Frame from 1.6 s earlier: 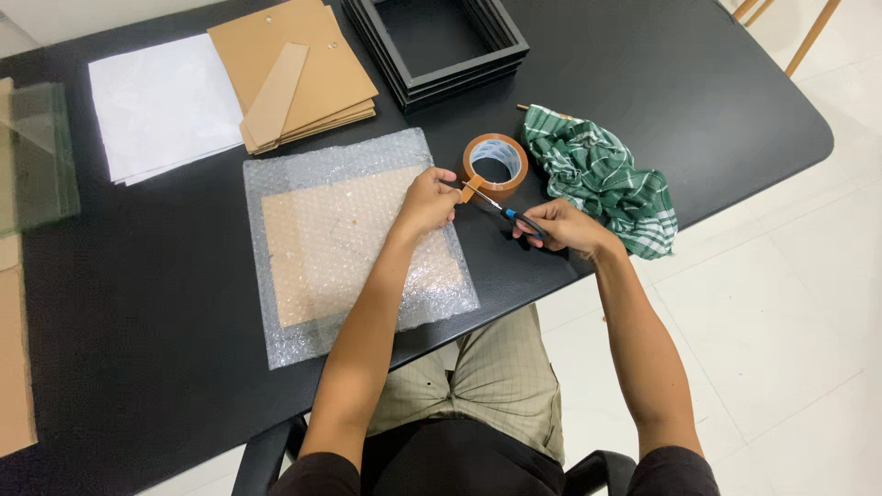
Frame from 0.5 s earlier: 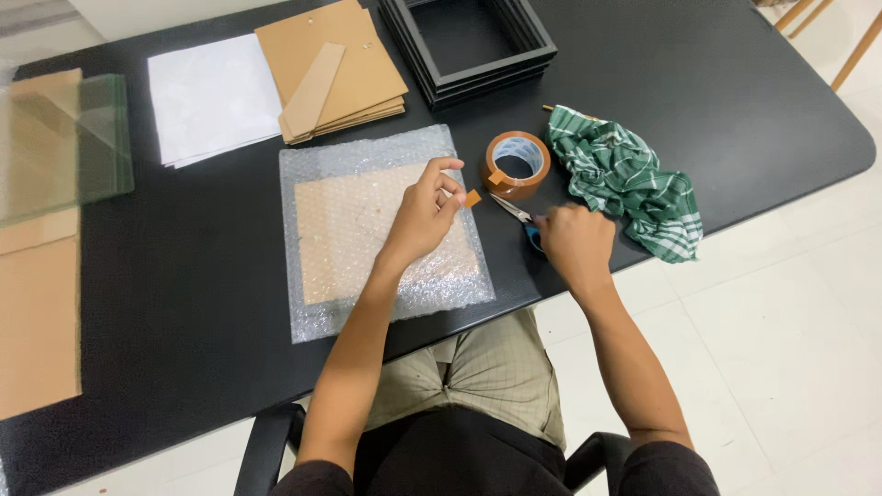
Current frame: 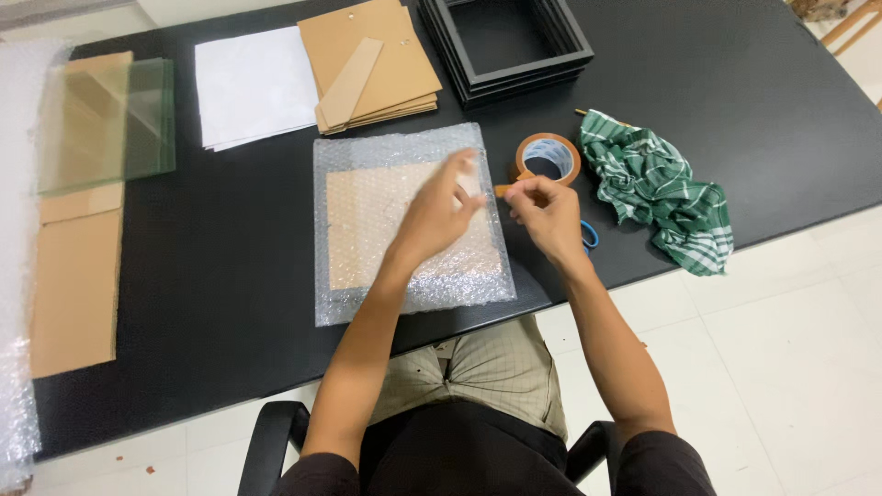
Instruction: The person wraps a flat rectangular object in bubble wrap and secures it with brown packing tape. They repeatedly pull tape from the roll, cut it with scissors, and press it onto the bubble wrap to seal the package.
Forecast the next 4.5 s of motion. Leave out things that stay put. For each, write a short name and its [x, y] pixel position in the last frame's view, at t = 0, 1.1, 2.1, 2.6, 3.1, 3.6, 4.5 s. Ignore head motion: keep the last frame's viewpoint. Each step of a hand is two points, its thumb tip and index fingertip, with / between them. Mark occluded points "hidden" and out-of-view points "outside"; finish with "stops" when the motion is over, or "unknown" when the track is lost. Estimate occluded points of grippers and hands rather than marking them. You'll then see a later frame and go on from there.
small piece of brown tape: [502, 190] [507, 174] [487, 205] [489, 208] [492, 205] hidden hidden
left hand: [480, 203]/[482, 157] [448, 220]/[447, 197] [471, 223]/[476, 207] [470, 220]/[478, 214] [471, 218]/[483, 207] [480, 219]/[486, 209] [521, 177]/[501, 155]
right hand: [501, 201]/[502, 196] [502, 204]/[508, 179] [495, 202]/[493, 199] [499, 205]/[499, 203] [499, 206]/[497, 199] [506, 214]/[491, 207] [572, 241]/[610, 216]

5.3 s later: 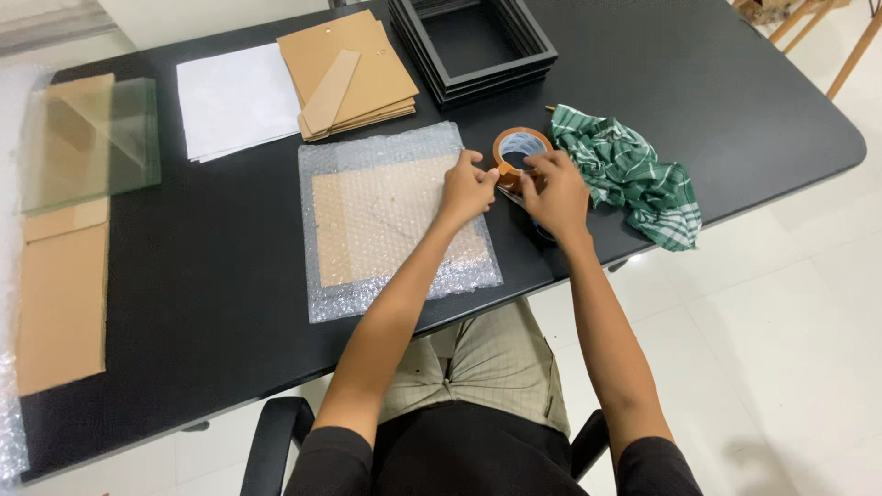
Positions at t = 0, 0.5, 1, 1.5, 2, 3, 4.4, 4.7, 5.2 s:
bubble-wrapped picture frame: [395, 220] [395, 220] [395, 220] [399, 216] [382, 217] [382, 219] [379, 212] stops
small piece of brown tape: [504, 176] [498, 164] [494, 160] hidden hidden hidden [396, 260] [396, 254] [406, 236]
left hand: [495, 171]/[485, 159] [485, 164]/[472, 144] [468, 167]/[460, 131] [347, 201]/[328, 185] [393, 298]/[387, 285] [339, 297]/[316, 260] [396, 286]/[392, 285] [394, 281]/[387, 281] [399, 277]/[395, 279]
right hand: [527, 174]/[525, 160] [519, 174]/[521, 163] [491, 161]/[492, 159] [467, 191]/[475, 164] [420, 281]/[403, 256] [465, 273]/[459, 191] [417, 291]/[400, 267] [419, 277]/[403, 260] [421, 273]/[404, 241]

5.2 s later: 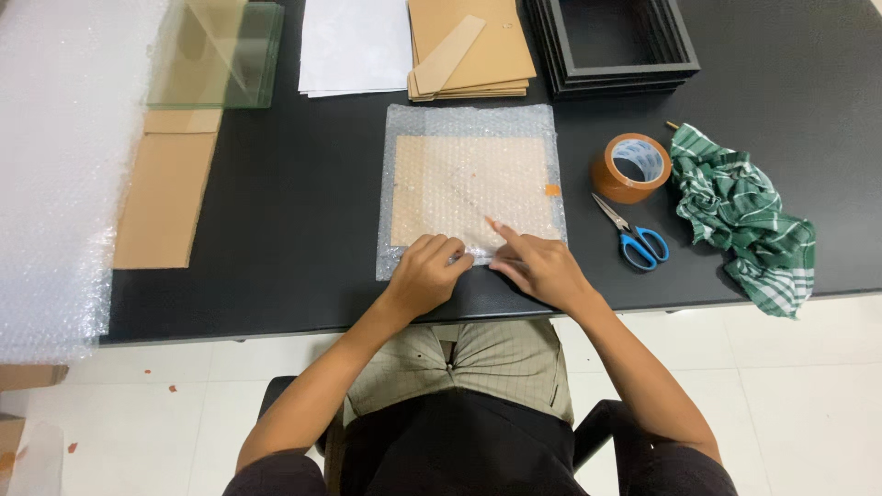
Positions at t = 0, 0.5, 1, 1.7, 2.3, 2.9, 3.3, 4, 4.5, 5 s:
small piece of brown tape: [492, 222] [481, 216] [489, 229] [501, 247] [483, 253] stops
left hand: [471, 260]/[466, 260] [480, 261]/[470, 257] [474, 250]/[472, 254] [475, 251]/[474, 250] [474, 249]/[473, 248] stops
right hand: [495, 263]/[489, 226] [492, 256]/[487, 214] [501, 247]/[512, 209] [505, 236]/[500, 233] [486, 244]/[488, 249] [485, 245]/[492, 248] [485, 253]/[491, 248] [488, 254]/[495, 247] [473, 272]/[477, 250] [477, 272]/[481, 242]

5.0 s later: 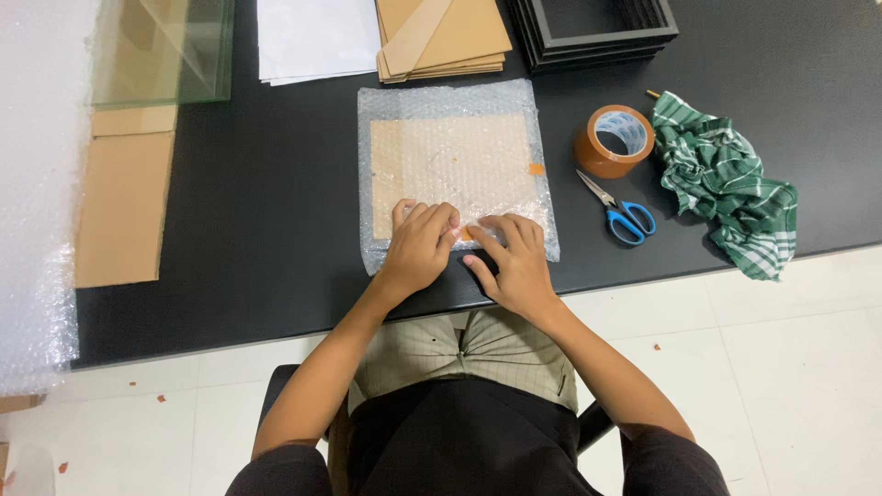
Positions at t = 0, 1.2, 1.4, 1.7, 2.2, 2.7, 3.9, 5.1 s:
brown packing tape roll: [615, 141] [615, 141] [624, 143] [619, 142] [617, 142] [603, 128] [445, 135] [450, 102]
left hand: [461, 229]/[454, 229] [513, 233]/[514, 203] [562, 190]/[568, 175] [568, 158]/[607, 137] [590, 166]/[608, 146] [610, 125]/[602, 122] [428, 134]/[437, 130] [448, 112]/[443, 110]
right hand: [463, 258]/[465, 227] [517, 231]/[533, 202] [618, 173]/[619, 156] [643, 183]/[629, 151] [665, 189]/[672, 150] [637, 173]/[670, 137] [490, 104]/[480, 50] [449, 141]/[461, 116]

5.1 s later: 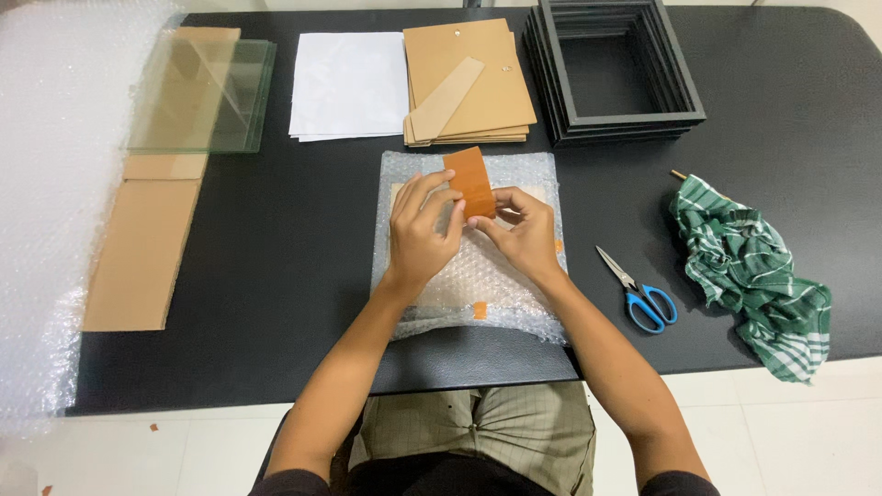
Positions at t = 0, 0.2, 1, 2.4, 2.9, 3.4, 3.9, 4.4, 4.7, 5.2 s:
brown packing tape roll: [469, 185] [468, 185] [628, 218] [624, 221] [627, 220] [624, 219] [618, 225] [618, 252] stops
blue-handled scissors: [635, 289] [635, 289] [635, 289] [635, 289] [635, 289] [635, 289] [636, 303] [726, 304] [707, 283] [687, 267]
left hand: [466, 200]/[461, 198] [461, 193]/[457, 195] [605, 189]/[612, 204] [629, 200]/[616, 202] [633, 193]/[622, 198] [621, 198]/[623, 193] [609, 209]/[609, 199] [614, 225]/[614, 221] [613, 228]/[619, 220] [613, 241]/[622, 223]
right hand: [464, 222]/[479, 199] [465, 222]/[479, 199] [634, 208]/[654, 180] [637, 208]/[637, 208] [646, 198]/[642, 201] [673, 230]/[697, 209] [646, 321]/[658, 305] [732, 333]/[741, 309] [705, 312]/[718, 280] [694, 288]/[696, 261]

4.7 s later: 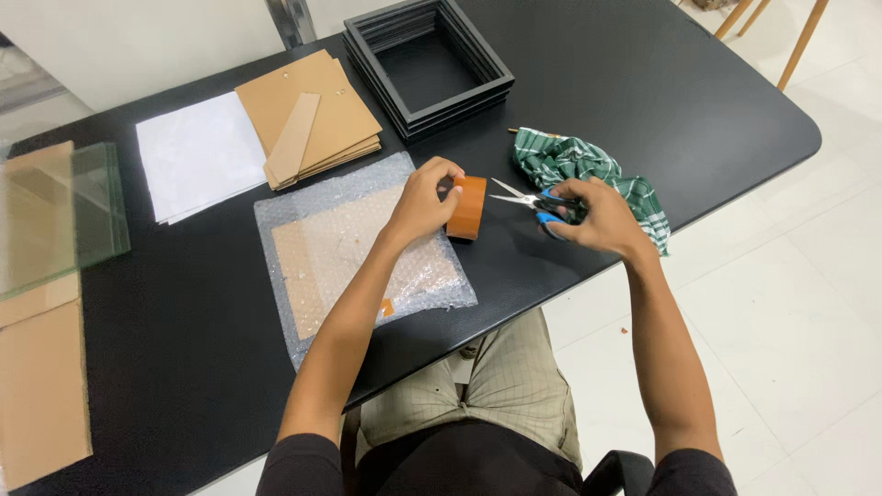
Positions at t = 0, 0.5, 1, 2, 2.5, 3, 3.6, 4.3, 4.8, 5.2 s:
blue-handled scissors: [539, 204] [510, 195] [503, 191] [506, 191] [499, 191] [504, 191] [505, 194] [494, 191] stops
left hand: [459, 189]/[461, 181] [461, 200]/[462, 183] [461, 202]/[462, 183] [466, 186]/[467, 182] [466, 185]/[466, 185] [470, 183]/[469, 184] [461, 187]/[465, 177] [447, 185]/[468, 183] [450, 188]/[470, 182] [461, 207]/[473, 171]
right hand: [553, 227]/[551, 199] [534, 212]/[528, 190] [530, 210]/[524, 191] [530, 215]/[527, 188] [525, 212]/[522, 186] [526, 210]/[526, 186] [530, 211]/[528, 181] [519, 203]/[513, 180] [518, 200]/[512, 183] [525, 207]/[523, 185]

